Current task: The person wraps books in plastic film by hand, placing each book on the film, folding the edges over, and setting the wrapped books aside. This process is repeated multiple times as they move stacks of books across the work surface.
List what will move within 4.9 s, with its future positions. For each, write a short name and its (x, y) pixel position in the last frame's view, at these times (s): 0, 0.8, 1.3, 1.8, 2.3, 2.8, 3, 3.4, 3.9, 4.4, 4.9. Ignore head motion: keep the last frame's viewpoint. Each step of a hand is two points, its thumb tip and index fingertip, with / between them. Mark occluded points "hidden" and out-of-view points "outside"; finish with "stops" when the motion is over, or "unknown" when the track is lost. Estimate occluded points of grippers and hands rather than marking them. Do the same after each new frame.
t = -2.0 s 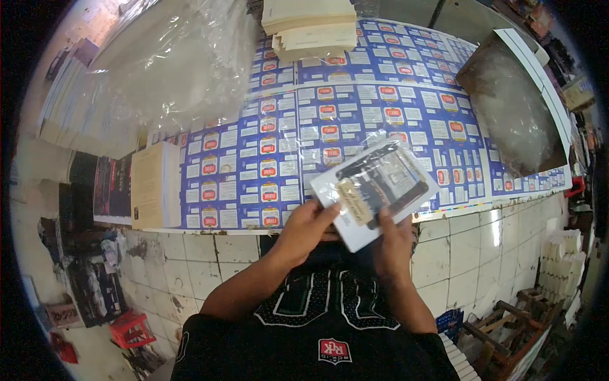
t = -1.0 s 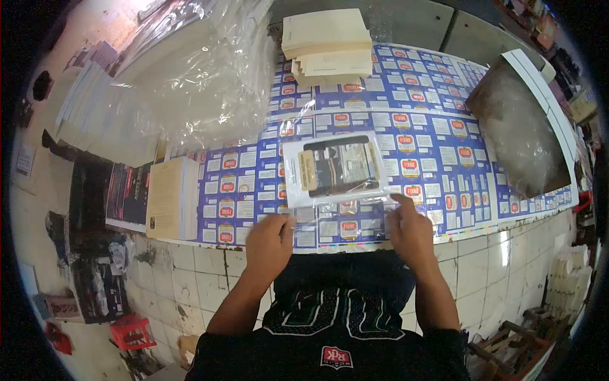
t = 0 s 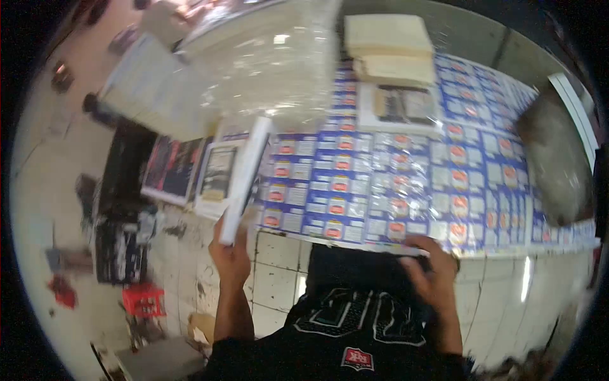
white paperback book with dark cover picture: (245, 179) (452, 266) (396, 252) (426, 236) (431, 225) (429, 224) (429, 221) (428, 219) (426, 218) (410, 202) (405, 208)
clear plastic film sleeve: (400, 162) (411, 154) (408, 151) (408, 164) (410, 167) (407, 163) stops
left hand: (245, 230)/(231, 207) (397, 192)/(395, 189) (391, 171)/(390, 174) (367, 190)/(364, 199) (370, 190)/(373, 201) (366, 189)/(371, 202) (373, 195)/(376, 208) (368, 189)/(370, 202) (375, 187)/(376, 191) (371, 233)/(352, 192) (368, 238)/(351, 202)
right hand: (403, 261)/(414, 235) (459, 284)/(462, 262) (408, 266)/(414, 242) (443, 246)/(444, 232) (445, 235)/(444, 225) (445, 233)/(444, 224) (442, 231)/(444, 222) (443, 230)/(444, 220) (441, 228)/(441, 217) (435, 253)/(452, 225) (432, 243)/(456, 200)

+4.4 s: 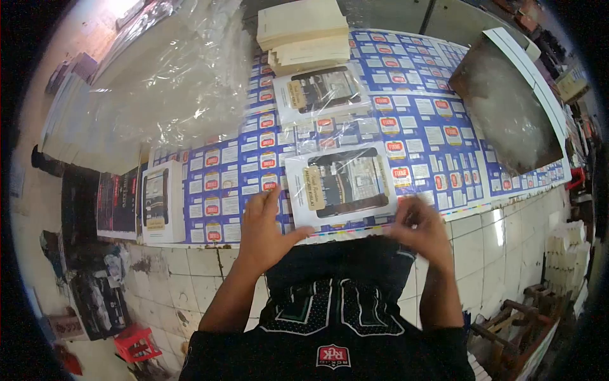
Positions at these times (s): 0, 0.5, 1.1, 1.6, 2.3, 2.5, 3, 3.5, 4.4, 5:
white paperback book with dark cover picture: (320, 93) (320, 93) (315, 97) (259, 50) (183, 1) outside hidden hidden hidden hidden
white paperback book with dark cover picture: (341, 186) (337, 193) (321, 154) (328, 147) hidden (130, 14) hidden hidden hidden hidden
clear plastic film sleeve: (331, 140) (331, 143) (319, 130) (341, 165) hidden (130, 16) hidden hidden hidden hidden
clear plastic film sleeve: hidden hidden hidden hidden hidden hidden hidden (395, 158) (421, 144) (434, 138)
crumpled bunch of clear plastic film: (504, 114) (504, 114) (504, 114) (504, 114) (504, 114) (504, 114) (511, 116) (435, 144) (473, 125) (490, 120)
left hand: (309, 226)/(281, 189) (309, 231)/(282, 199) (274, 204)/(271, 202) (167, 197)/(207, 154) unknown
right hand: (383, 232)/(395, 199) (378, 222)/(394, 172) (378, 192)/(377, 179) (511, 156)/(518, 122) unknown

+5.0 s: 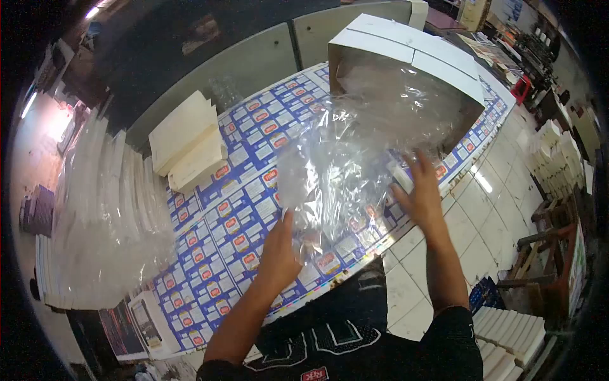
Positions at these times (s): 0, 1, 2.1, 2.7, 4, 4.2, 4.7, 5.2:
white paperback book with dark cover picture: (150, 326) (150, 326) (150, 326) (150, 326) (150, 326) (150, 326) (153, 325) (319, 283)
clear plastic film sleeve: (324, 190) (320, 173) (213, 243) (235, 274) (231, 246) (224, 261) (232, 260) (232, 260)
crumpled bunch of clear plastic film: (376, 133) (363, 136) (378, 114) (340, 156) stops
left hand: (308, 243)/(288, 209) (309, 193)/(306, 195) (170, 301)/(166, 296) (195, 313)/(179, 300) (246, 279)/(245, 275) (190, 265)/(190, 260) (171, 337)/(153, 330) (300, 353)/(301, 335)
right hand: (390, 184)/(401, 154) (362, 174)/(374, 150) (341, 154)/(345, 132) (310, 210)/(316, 175) (262, 273)/(270, 274) (271, 280)/(281, 277) (325, 293)/(327, 272) (333, 318)/(344, 290)

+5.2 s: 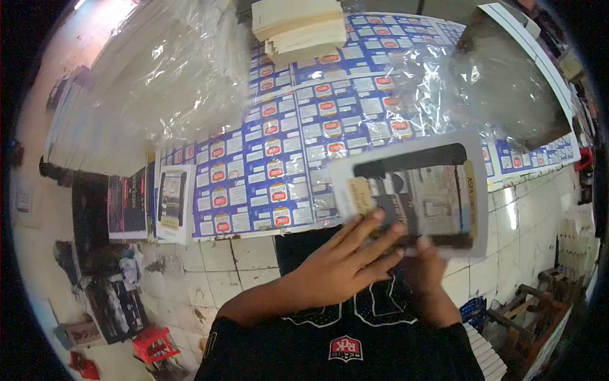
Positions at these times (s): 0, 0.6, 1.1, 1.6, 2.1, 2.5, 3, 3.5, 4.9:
white paperback book with dark cover picture: (411, 198) (434, 229) (374, 244) (391, 209) (393, 207) (398, 210) (393, 205) (382, 198) (317, 110)
clear plastic film sleeve: (338, 129) (344, 144) (347, 141) (342, 149) (343, 148) (343, 145) (340, 150) (338, 157) (321, 130)
left hand: (373, 269)/(392, 244) (347, 195)/(343, 191) (335, 178)/(331, 171) (325, 206)/(323, 184) (330, 198)/(325, 176) (352, 199)/(352, 173) (321, 205)/(318, 185) (331, 227)/(328, 215) (275, 185)/(269, 184)
right hand: (397, 247)/(411, 223) (457, 239)/(457, 218) (393, 245)/(396, 215) (417, 212)/(416, 198) (421, 208)/(418, 195) (428, 208)/(423, 195) (422, 205)/(418, 191) (408, 201)/(407, 187) (377, 162)/(378, 137)

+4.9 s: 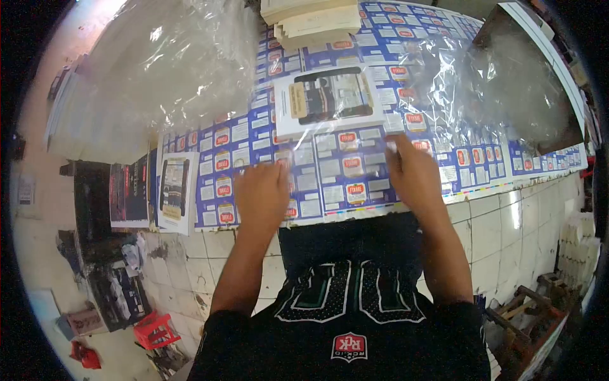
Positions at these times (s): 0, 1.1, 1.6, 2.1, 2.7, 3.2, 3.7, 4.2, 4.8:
white paperback book with dark cover picture: (328, 98) (325, 81) (325, 81) (325, 81) (325, 81) (325, 81) (325, 81) (325, 81) (321, 70)
white paperback book with dark cover picture: (176, 190) (200, 203) (423, 207) (432, 231) (339, 241) (373, 208) (375, 201) (357, 178) (332, 137)
clear plastic film sleeve: (333, 119) (341, 132) (341, 132) (345, 132) (341, 131) (345, 138) (345, 136) (342, 130) (327, 109)
left hand: (282, 175)/(276, 175) (231, 241)/(198, 215) (357, 271)/(366, 235) (322, 177)/(321, 172) (304, 157)/(305, 162) (297, 179)/(309, 186) (306, 190)/(309, 191) (332, 230)/(300, 184) (277, 193)/(275, 186)
right hand: (390, 155)/(392, 129) (372, 226)/(379, 197) (438, 235)/(443, 209) (449, 248)/(450, 222) (355, 247)/(357, 216) (396, 214)/(392, 197) (393, 208)/(390, 194) (397, 210)/(418, 151) (401, 169)/(400, 147)

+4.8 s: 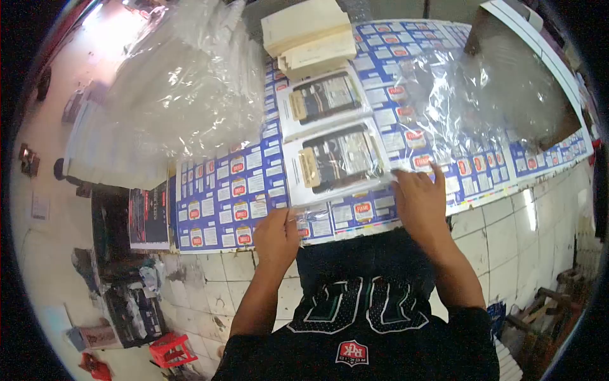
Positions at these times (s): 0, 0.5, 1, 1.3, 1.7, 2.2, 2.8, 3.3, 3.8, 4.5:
white paperback book with dark cover picture: (323, 99) (359, 276) (178, 60) (148, 17) hidden hidden hidden hidden hidden hidden
white paperback book with dark cover picture: (337, 161) (364, 141) outside (151, 35) (152, 29) hidden hidden hidden hidden hidden
clear plastic film sleeve: (331, 135) (355, 113) hidden (152, 42) (155, 37) hidden hidden hidden hidden hidden
crumpled bunch of clear plastic film: (471, 100) (471, 100) (471, 100) (471, 100) (471, 100) (471, 100) (471, 100) (471, 100) (471, 100) (481, 109)
tall stack of white books: (112, 148) (112, 148) (112, 148) (112, 148) (112, 148) (112, 148) (116, 162) (100, 183) (109, 198) (117, 194)
left hand: (290, 215)/(288, 209) (54, 89)/(89, 72) unknown

